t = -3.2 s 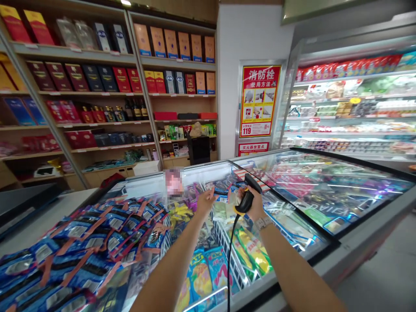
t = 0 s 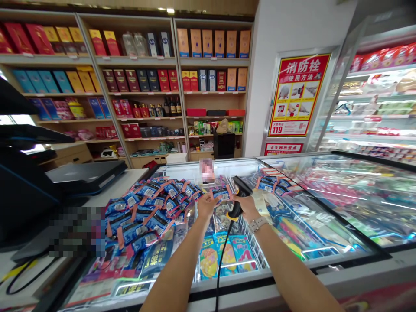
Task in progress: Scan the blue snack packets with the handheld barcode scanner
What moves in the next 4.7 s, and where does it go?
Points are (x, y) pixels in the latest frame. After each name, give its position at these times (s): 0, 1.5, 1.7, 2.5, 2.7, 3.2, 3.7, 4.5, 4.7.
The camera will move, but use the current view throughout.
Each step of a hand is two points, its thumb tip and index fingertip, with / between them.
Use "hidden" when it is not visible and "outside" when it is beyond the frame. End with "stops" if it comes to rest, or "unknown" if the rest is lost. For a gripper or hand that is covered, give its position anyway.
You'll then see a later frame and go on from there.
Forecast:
black and yellow handheld barcode scanner: (239, 197) (246, 199) (273, 189) (269, 190) (234, 194) (228, 201) (230, 199) (226, 201) (234, 198)
blue snack packet with pink ends: (221, 195) hidden (244, 191) hidden hidden hidden hidden hidden hidden
blue snack packet with pink ends: hidden hidden hidden hidden (196, 189) (216, 195) (213, 196) (207, 196) (215, 196)
right hand: (229, 196)/(236, 195) (239, 193)/(240, 197) (270, 181)/(268, 185) (263, 184)/(265, 186) (230, 189)/(232, 191) (219, 193)/(223, 195) (219, 200)/(224, 197) (216, 200)/(221, 198) (222, 197)/(229, 197)

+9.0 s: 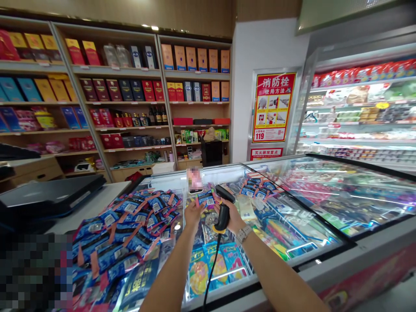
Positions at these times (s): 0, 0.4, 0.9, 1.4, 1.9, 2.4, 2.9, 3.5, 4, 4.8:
black and yellow handheld barcode scanner: (224, 205) (225, 207) (226, 213) (266, 193) (269, 190) (241, 189) (176, 212) (207, 201) (226, 203) (240, 199)
blue snack packet with pink ends: (206, 200) (199, 197) (200, 199) (246, 187) (256, 184) hidden hidden hidden hidden hidden
blue snack packet with pink ends: hidden hidden hidden hidden hidden hidden (165, 202) (192, 200) (201, 198) (212, 194)
left hand: (207, 202)/(203, 201) (198, 200)/(197, 202) (198, 200)/(198, 202) (240, 189)/(239, 188) (250, 183)/(249, 179) (218, 182)/(217, 179) (161, 205)/(158, 201) (193, 195)/(186, 201) unknown
right hand: (220, 199)/(222, 200) (218, 203)/(219, 206) (217, 211)/(221, 216) (260, 187)/(261, 186) (268, 184)/(269, 185) (238, 184)/(239, 184) (171, 204)/(171, 207) (203, 194)/(203, 194) (220, 204)/(224, 206) (235, 194)/(234, 194)

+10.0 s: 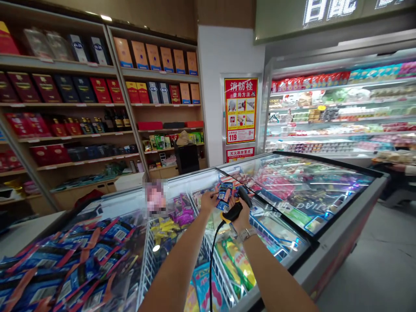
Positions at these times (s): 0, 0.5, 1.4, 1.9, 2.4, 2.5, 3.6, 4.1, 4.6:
black and yellow handheld barcode scanner: (239, 203) (221, 205) (44, 308) (145, 240) (189, 232) (193, 230) (245, 210) (236, 208) (200, 223)
blue snack packet with pink ends: hidden hidden outside (109, 241) (159, 225) (158, 225) (224, 200) (219, 196) hidden
left hand: (216, 195)/(219, 192) (179, 194)/(182, 191) outside (114, 240)/(111, 245) (158, 225)/(158, 228) (158, 226)/(158, 228) (221, 204)/(221, 203) (200, 201)/(201, 196) (148, 213)/(156, 196)
right hand: (239, 198)/(238, 199) (218, 199)/(217, 197) (20, 311)/(25, 304) (138, 233)/(138, 228) (181, 233)/(187, 237) unknown

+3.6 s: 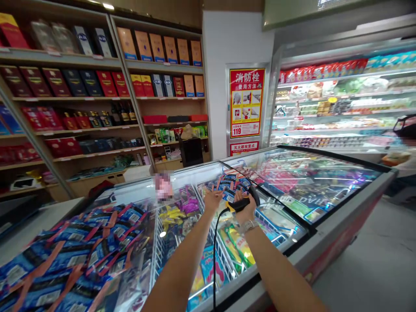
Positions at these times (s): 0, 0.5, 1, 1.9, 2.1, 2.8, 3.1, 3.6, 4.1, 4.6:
black and yellow handheld barcode scanner: (247, 199) (239, 197) (205, 209) (93, 246) (58, 268) (69, 253) (168, 213) (203, 214) (199, 218) (233, 196)
blue snack packet with pink ends: hidden hidden hidden (51, 244) (40, 255) (38, 242) (147, 210) (177, 206) (175, 209) (211, 192)
left hand: (224, 194)/(224, 193) (205, 191)/(206, 186) (157, 200)/(163, 185) (35, 250)/(41, 240) (26, 266)/(30, 258) (36, 243)/(24, 246) (148, 212)/(143, 214) (177, 207)/(177, 210) (173, 210)/(174, 211) (207, 194)/(209, 193)
right hand: (248, 191)/(244, 194) (236, 191)/(234, 194) (201, 202)/(203, 205) (81, 237)/(81, 239) (46, 259)/(45, 264) (56, 245)/(61, 248) (159, 207)/(162, 205) (194, 212)/(198, 215) (192, 223)/(200, 228) (231, 190)/(232, 191)

